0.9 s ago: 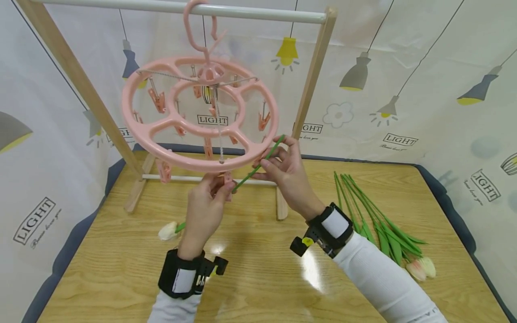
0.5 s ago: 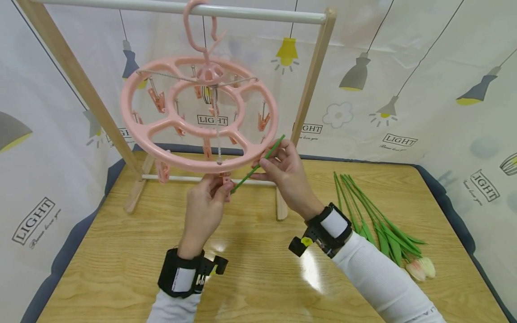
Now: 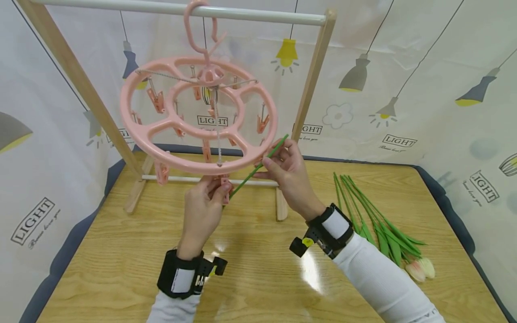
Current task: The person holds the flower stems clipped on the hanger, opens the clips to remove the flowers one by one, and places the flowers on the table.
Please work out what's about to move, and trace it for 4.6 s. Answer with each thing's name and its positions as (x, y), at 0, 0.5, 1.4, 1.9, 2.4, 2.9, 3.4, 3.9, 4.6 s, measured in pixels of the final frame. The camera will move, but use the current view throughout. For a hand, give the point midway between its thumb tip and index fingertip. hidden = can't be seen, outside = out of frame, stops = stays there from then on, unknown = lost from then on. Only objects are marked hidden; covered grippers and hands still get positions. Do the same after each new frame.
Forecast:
pale pink artificial tulip: (233, 194) (245, 201) (315, 180) (359, 162) (385, 158) (390, 171) (391, 188) (383, 204) hidden
right hand: (268, 153) (278, 148) (340, 124) (397, 98) (417, 93) (404, 108) (384, 130) (365, 155) (351, 176)

